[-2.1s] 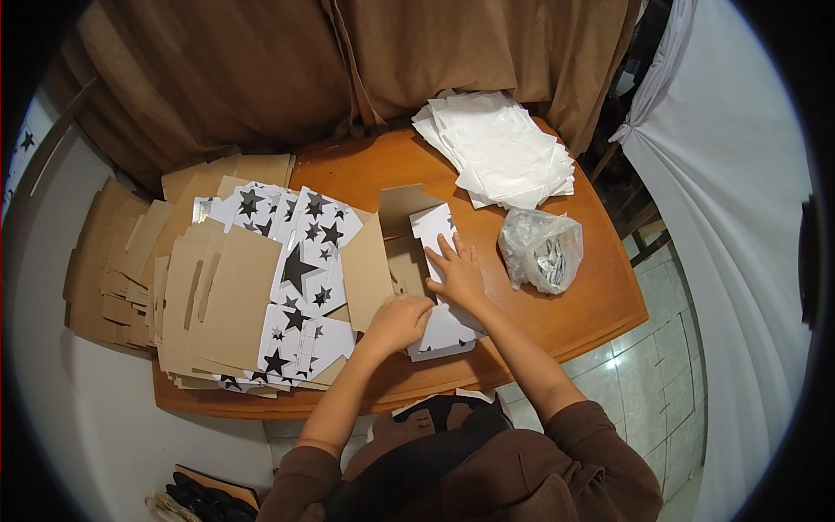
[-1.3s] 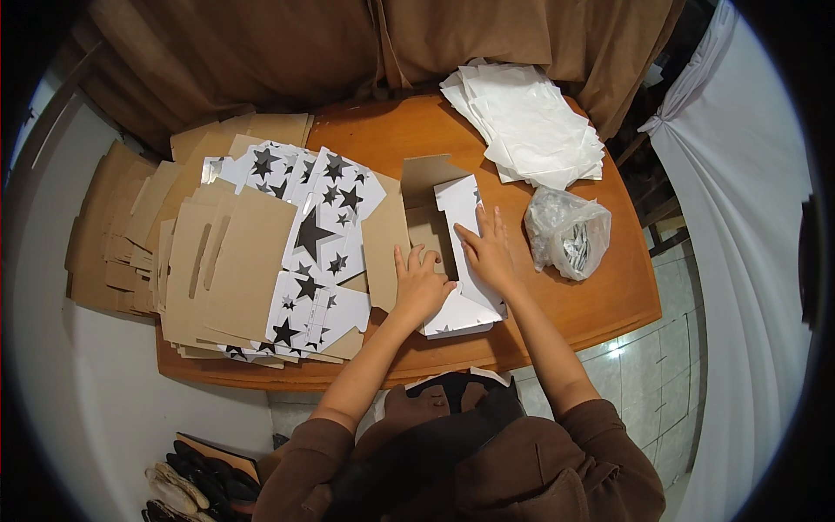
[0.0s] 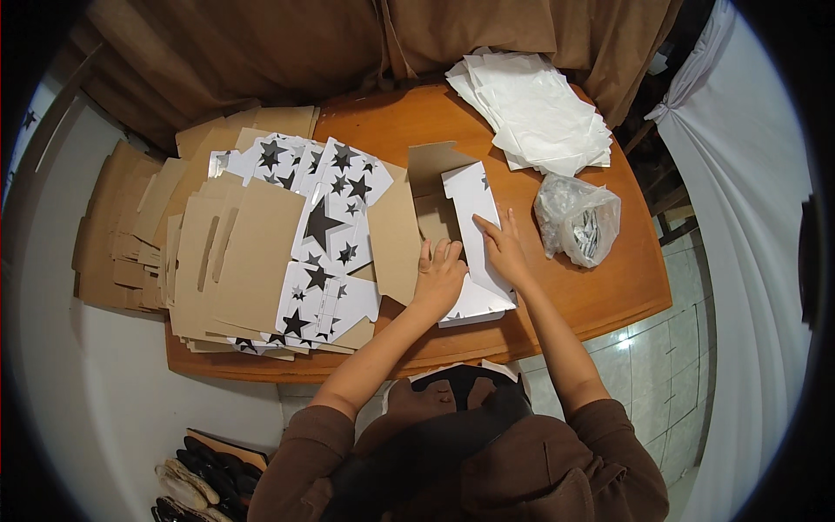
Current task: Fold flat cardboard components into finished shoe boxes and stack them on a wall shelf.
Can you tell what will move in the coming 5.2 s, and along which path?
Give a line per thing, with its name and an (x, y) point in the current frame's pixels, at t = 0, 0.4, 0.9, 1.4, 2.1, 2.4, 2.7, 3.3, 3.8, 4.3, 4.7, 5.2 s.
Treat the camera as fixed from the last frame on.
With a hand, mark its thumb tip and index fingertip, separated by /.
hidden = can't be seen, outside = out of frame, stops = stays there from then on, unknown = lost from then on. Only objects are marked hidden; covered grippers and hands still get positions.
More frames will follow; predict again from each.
star-patterned cardboard shoe box: (450, 238) (463, 239) (462, 238) (458, 241) (456, 241) (456, 242) (458, 243) (479, 252) (478, 273) stops
left hand: (463, 271)/(456, 269) (444, 200)/(443, 170) (440, 191)/(457, 177) (430, 205)/(451, 198) (434, 212)/(438, 206) (432, 212)/(439, 204) (443, 209)/(444, 178) (411, 243)/(421, 233) (396, 301)/(421, 284) (410, 310)/(413, 301) (422, 288)/(416, 271) (441, 312)/(444, 281)
right hand: (487, 236)/(476, 218) (484, 222)/(480, 199) (467, 225)/(468, 197) (463, 233)/(463, 202) (460, 231)/(462, 199) (450, 241)/(460, 198) (464, 254)/(473, 211) (495, 238)/(476, 208) (476, 258)/(454, 234) (538, 294)/(524, 280) (523, 295)/(526, 267) (496, 312)/(504, 279)

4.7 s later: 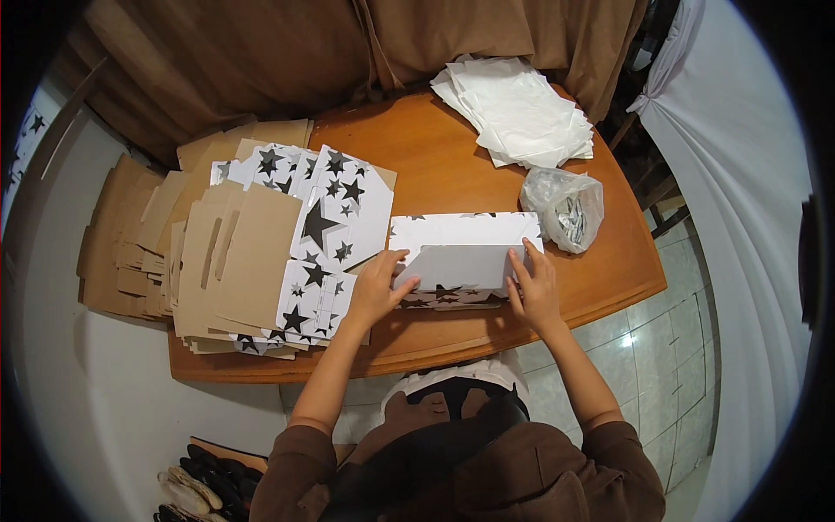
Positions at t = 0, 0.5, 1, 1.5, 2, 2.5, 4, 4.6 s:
star-patterned cardboard shoe box: (463, 258) (466, 260) (466, 260) (464, 259) (461, 220) (455, 174) (463, 223) (450, 244)
left hand: (414, 278)/(408, 262) (434, 303)/(435, 271) (435, 304)/(434, 275) (420, 275)/(408, 244) (401, 198)/(386, 196) (385, 204)/(369, 175) (521, 300)/(484, 262) (440, 310)/(434, 313)
right hand: (512, 280)/(513, 251) (489, 300)/(493, 267) (489, 301)/(492, 271) (515, 266)/(530, 237) (521, 200)/(523, 197) (539, 183)/(536, 166) (516, 275)/(514, 267) (512, 299)/(502, 286)

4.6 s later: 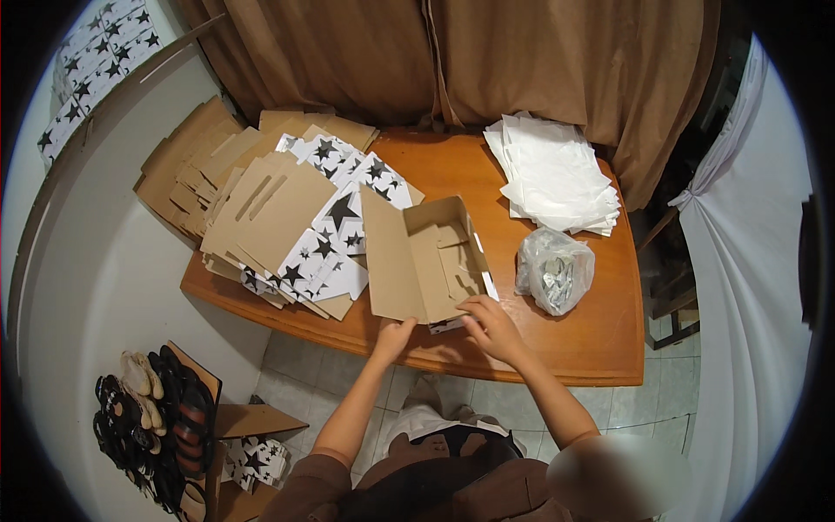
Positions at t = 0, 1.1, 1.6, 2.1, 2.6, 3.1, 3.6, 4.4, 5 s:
star-patterned cardboard shoe box: (436, 264) (456, 248) (457, 250) (454, 253) (447, 240) stops
left hand: (411, 318)/(408, 321) (405, 210)/(399, 200) (425, 282)/(428, 284) (417, 288)/(422, 287) (383, 250)/(386, 245) (401, 291)/(403, 281) (402, 297)/(406, 290) (400, 294)/(404, 287) (372, 261)/(371, 260)
right hand: (463, 324)/(460, 310) (460, 306)/(459, 303) (493, 290)/(493, 289) (490, 307)/(489, 296) (415, 282)/(415, 273) (429, 288)/(425, 282) (489, 306)/(488, 292) (497, 300)/(489, 294) (407, 243)/(401, 240)

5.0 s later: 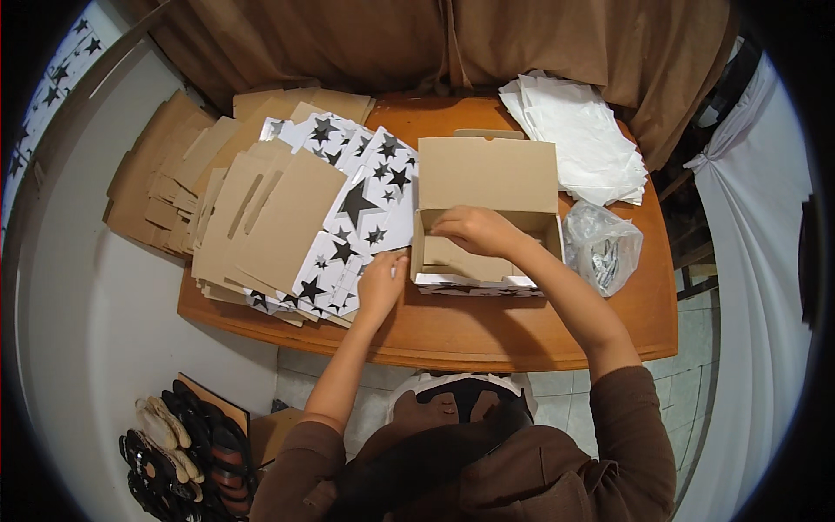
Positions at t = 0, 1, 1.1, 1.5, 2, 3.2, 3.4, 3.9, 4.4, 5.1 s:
left hand: (402, 259)/(399, 257) (417, 276)/(405, 285) (416, 276)/(405, 285) (423, 283)/(408, 285) (546, 314)/(542, 295) (552, 290)/(543, 292) (554, 289)/(543, 279) (461, 279)/(461, 277) (475, 287)/(480, 284) (476, 309)/(482, 298)
right hand: (446, 237)/(438, 233) (427, 226)/(432, 228) (428, 226)/(433, 229) (431, 221)/(430, 220) (557, 244)/(539, 238) (555, 249)/(556, 245) (556, 250)/(546, 245) (498, 280)/(488, 273) (497, 282)/(488, 286) (499, 314)/(499, 309)

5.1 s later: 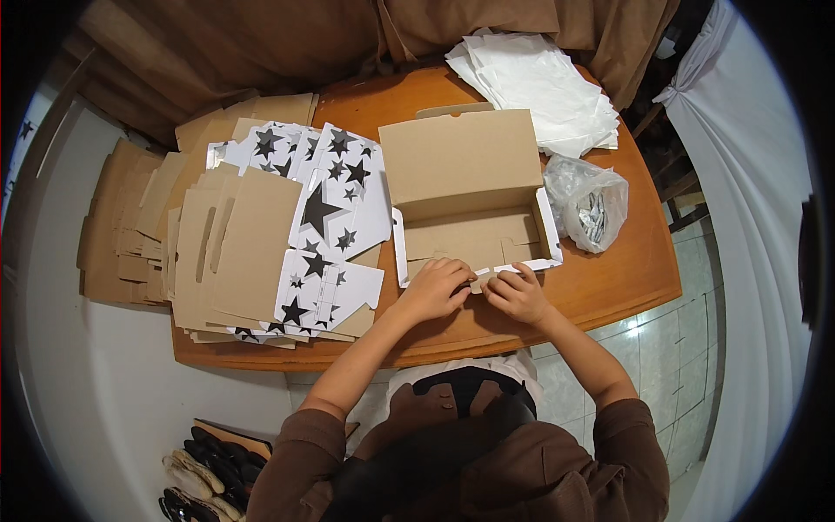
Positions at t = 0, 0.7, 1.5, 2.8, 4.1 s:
left hand: (467, 293)/(470, 280) (447, 221)/(446, 209) (420, 147)/(416, 114) (431, 243)/(452, 226) (433, 235)/(436, 220)
right hand: (492, 293)/(490, 289) (476, 233)/(465, 220) (479, 117)/(472, 105) (506, 256)/(496, 249) (503, 245)/(494, 218)

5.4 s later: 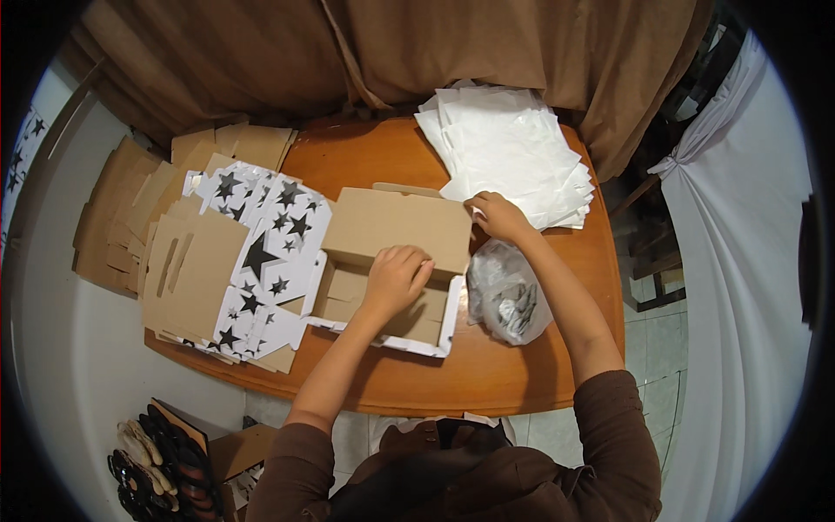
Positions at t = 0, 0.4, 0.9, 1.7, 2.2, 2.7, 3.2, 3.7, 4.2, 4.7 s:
white tissue paper sheet: (509, 157) (516, 160) (523, 180) (339, 262) (384, 283) (386, 284) (396, 291) (398, 299) (395, 295) (392, 305)
left hand: (429, 264)/(424, 263) (492, 234)/(488, 231) (445, 201)/(442, 191) (257, 235)/(308, 222) (318, 277)/(314, 250) (391, 299)/(393, 259) (397, 314)/(400, 272) (391, 317)/(394, 272) (346, 302)/(358, 258) (389, 292)/(382, 282)
right hand: (475, 219)/(467, 208) (516, 214)/(506, 195) (531, 164)/(522, 169) (418, 314)/(407, 316) (487, 309)/(477, 314) (386, 298)/(393, 254) (402, 316)/(400, 274) (419, 322)/(412, 280) (462, 326)/(453, 287) (436, 304)/(435, 300)

